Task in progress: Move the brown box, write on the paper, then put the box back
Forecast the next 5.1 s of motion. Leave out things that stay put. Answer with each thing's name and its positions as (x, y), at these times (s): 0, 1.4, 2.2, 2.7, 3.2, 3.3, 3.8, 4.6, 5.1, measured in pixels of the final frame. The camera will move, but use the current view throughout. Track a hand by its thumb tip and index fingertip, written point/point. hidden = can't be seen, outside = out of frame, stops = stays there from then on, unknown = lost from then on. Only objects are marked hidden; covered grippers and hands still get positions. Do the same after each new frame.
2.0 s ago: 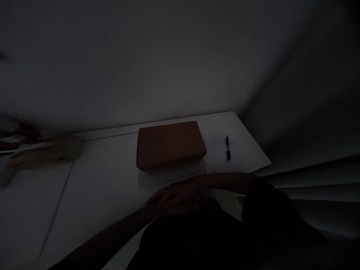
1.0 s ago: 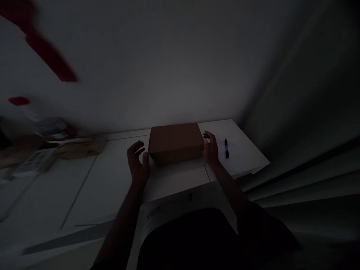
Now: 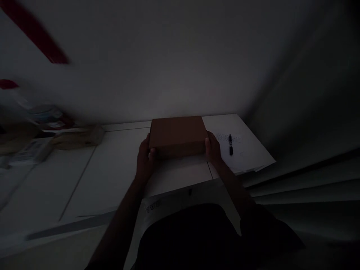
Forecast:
brown cardboard box: (178, 137) (90, 155) (65, 177) (68, 177) (153, 147) stops
black pen: (231, 145) (231, 145) (231, 145) (231, 145) (231, 145) (231, 145) (231, 145) (233, 144) (248, 135)
left hand: (154, 149)/(149, 134) (81, 177)/(40, 164) (66, 197)/(23, 190) (74, 196)/(31, 191) (78, 198)/(6, 201) (89, 196)/(57, 190) (201, 176)/(211, 176) (228, 174)/(233, 169) (226, 174)/(230, 169)
right hand: (206, 138)/(202, 132) (139, 140)/(137, 133) (121, 154)/(120, 148) (124, 155)/(124, 147) (129, 157)/(131, 143) (138, 156)/(138, 149) (203, 147)/(208, 150) (232, 138)/(232, 136) (240, 128)/(238, 133)

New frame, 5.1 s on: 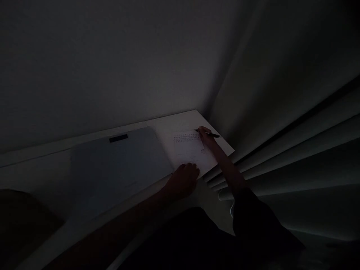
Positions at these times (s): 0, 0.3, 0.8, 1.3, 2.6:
black pen: (208, 133) (206, 136) (205, 136) (204, 136) (193, 146)
right hand: (199, 128)/(199, 133) (193, 134)/(195, 137) (192, 135)/(196, 140) (192, 135)/(196, 140) (195, 139)/(189, 137)

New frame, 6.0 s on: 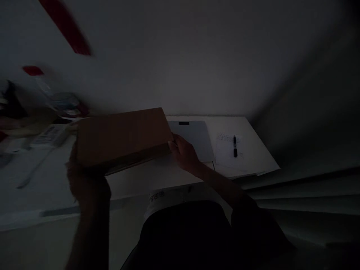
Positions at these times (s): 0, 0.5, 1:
brown cardboard box: (124, 140) (180, 132) (186, 135)
right hand: (169, 141)/(165, 134) (211, 138)/(205, 133) (215, 140)/(208, 139)

